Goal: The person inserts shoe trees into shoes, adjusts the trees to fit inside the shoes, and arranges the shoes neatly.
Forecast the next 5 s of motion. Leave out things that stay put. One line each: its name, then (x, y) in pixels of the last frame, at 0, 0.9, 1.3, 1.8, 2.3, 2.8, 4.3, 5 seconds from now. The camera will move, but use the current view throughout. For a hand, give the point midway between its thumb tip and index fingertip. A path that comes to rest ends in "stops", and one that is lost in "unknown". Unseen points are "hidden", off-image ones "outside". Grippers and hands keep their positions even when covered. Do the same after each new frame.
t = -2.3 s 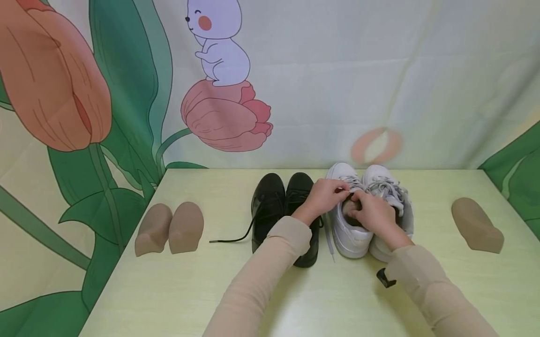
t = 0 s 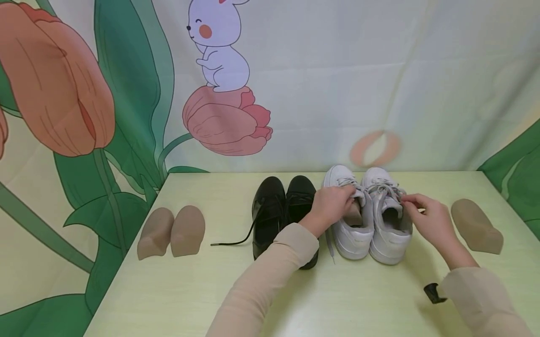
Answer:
left hand: (336, 194) (334, 199) (337, 197) (341, 195) (347, 196) (351, 197) (363, 198) (368, 199)
right hand: (382, 196) (407, 203) (413, 206) (423, 209) (431, 211) (444, 213) (451, 221) (455, 223)

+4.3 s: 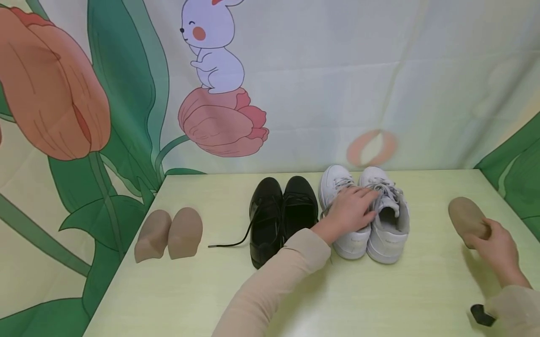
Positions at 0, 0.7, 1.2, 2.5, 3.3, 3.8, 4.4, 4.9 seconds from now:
brown shoe tree: (469, 221) (469, 221) (471, 220) (478, 218) (468, 212) (466, 214) (463, 211) (461, 212)

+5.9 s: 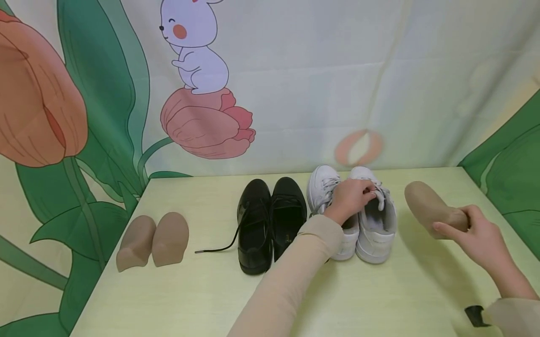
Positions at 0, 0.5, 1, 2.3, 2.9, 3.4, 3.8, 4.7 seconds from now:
brown shoe tree: (434, 210) (425, 213) (420, 216) (392, 227) (393, 226) (386, 224) (384, 221) (389, 226)
right hand: (421, 213) (415, 212) (410, 213) (385, 219) (385, 221) (377, 221) stops

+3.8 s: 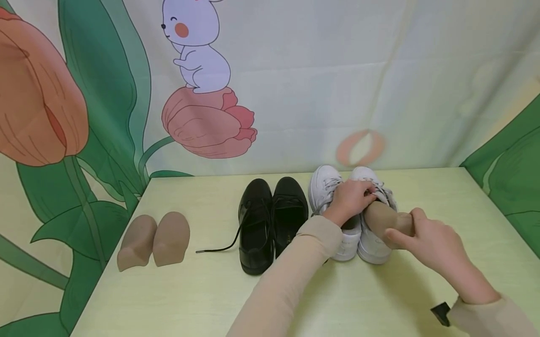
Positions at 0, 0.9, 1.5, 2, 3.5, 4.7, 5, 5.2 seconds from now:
brown shoe tree: (386, 222) (392, 226) (390, 221) (389, 211) (386, 212) (382, 209) stops
right hand: (378, 220) (379, 220) (378, 215) (377, 203) (374, 205) (367, 198) stops

